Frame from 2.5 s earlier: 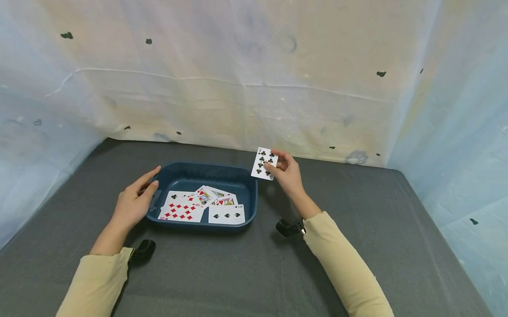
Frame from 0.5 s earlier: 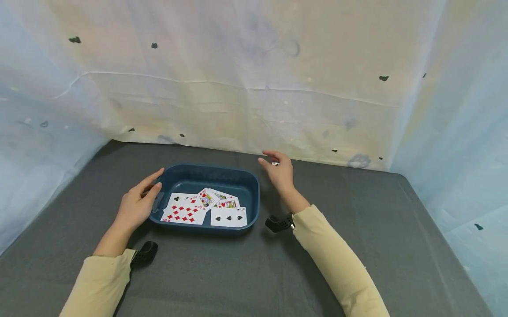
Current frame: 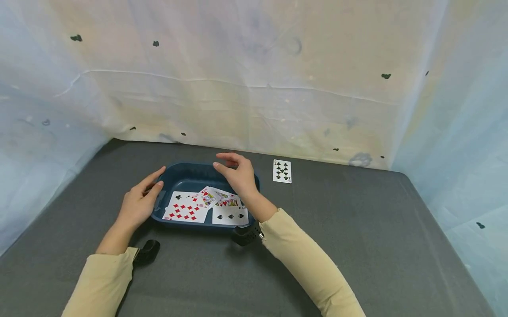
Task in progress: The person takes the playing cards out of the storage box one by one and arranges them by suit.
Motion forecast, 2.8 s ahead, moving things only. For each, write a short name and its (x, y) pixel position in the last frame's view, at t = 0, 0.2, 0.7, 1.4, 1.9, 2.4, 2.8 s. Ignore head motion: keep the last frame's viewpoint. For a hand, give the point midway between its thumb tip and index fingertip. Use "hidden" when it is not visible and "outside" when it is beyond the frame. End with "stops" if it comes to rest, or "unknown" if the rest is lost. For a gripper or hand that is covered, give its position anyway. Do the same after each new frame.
six of clubs card: (184, 198) (184, 198) (184, 198) (184, 198) (175, 211) (171, 202) (194, 183)
right hand: (212, 160) (196, 167) (170, 183) (171, 201) (174, 213) (168, 201) (191, 176)

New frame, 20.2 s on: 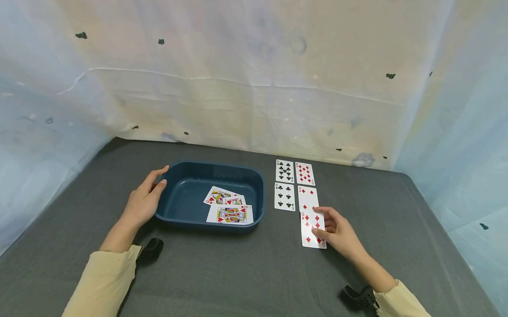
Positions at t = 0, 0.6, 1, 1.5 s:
right hand: (310, 221) (311, 226) (310, 221) (265, 186)

